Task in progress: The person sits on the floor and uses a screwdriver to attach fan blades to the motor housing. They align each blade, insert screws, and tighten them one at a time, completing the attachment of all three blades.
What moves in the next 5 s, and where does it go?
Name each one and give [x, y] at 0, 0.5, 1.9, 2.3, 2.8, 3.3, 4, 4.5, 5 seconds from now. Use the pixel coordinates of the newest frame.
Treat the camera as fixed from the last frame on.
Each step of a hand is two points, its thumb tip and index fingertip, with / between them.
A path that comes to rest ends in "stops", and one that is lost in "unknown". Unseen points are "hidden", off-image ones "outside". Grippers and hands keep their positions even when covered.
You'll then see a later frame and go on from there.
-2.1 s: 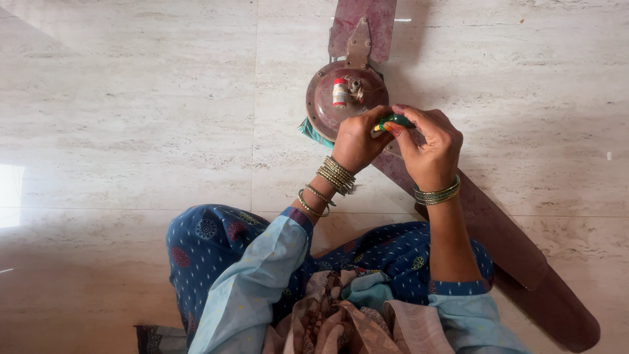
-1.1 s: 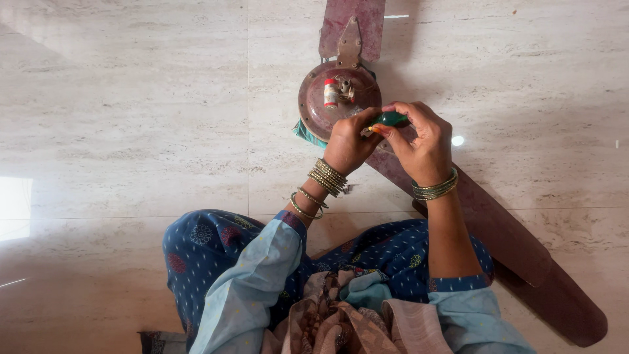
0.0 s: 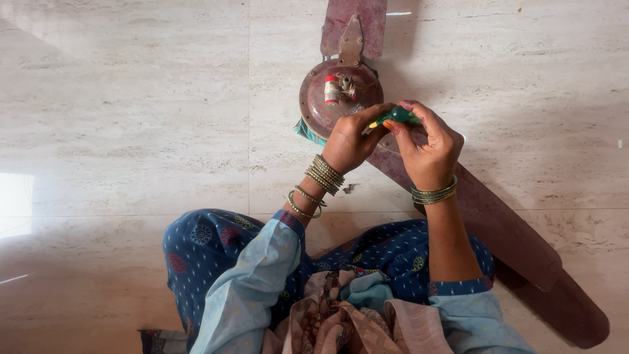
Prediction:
green-handled screwdriver: [395, 116] [393, 120] [386, 128] [389, 126] [377, 116] [319, 186] [324, 202] [325, 215] [309, 197]
maroon fan motor with two blades: [340, 98] [340, 98] [340, 98] [340, 98] [340, 98] [340, 98] [354, 103] [362, 98] [358, 95]
left hand: [391, 130]/[394, 104] [390, 131]/[390, 104] [390, 133]/[395, 110] [393, 132]/[391, 106] [383, 118]/[378, 98] [330, 174]/[319, 169] [324, 180]/[325, 181] [339, 195]/[325, 183] [317, 112]/[314, 112]
right hand: [391, 120]/[404, 102] [389, 121]/[397, 101] [392, 129]/[393, 111] [391, 119]/[394, 102] [411, 112]/[427, 90] [393, 166]/[392, 156] [395, 165]/[407, 172] [431, 138]/[449, 134] [382, 136]/[395, 121]

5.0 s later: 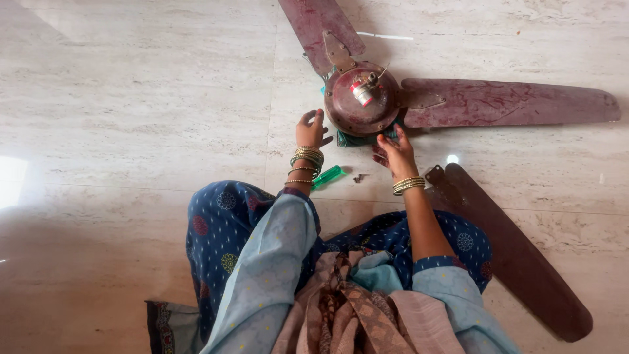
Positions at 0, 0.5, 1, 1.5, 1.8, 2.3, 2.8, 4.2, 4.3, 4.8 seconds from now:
single maroon fan blade: [513, 253] [513, 253] [513, 253] [513, 253] [504, 253] [489, 229] [463, 195] [458, 204] [457, 201] [446, 202]
teal striped cloth: [362, 139] [357, 143] [394, 107] [406, 91] stops
left hand: [322, 112]/[319, 113] [336, 130]/[326, 126] [355, 141]/[348, 145] [335, 131]/[334, 134] [335, 131]/[336, 135] [345, 140]/[346, 140] [343, 139]/[344, 140] [337, 128]/[337, 131] [328, 130]/[329, 133] [340, 166]/[335, 167]
right hand: [381, 139]/[393, 127] [383, 137]/[401, 119] [372, 140]/[395, 124] [455, 183]/[484, 151] [462, 232]/[477, 200] [447, 226]/[458, 182] [416, 198]/[424, 149] [407, 198]/[428, 150] [407, 197]/[429, 150] [366, 179]/[362, 175]

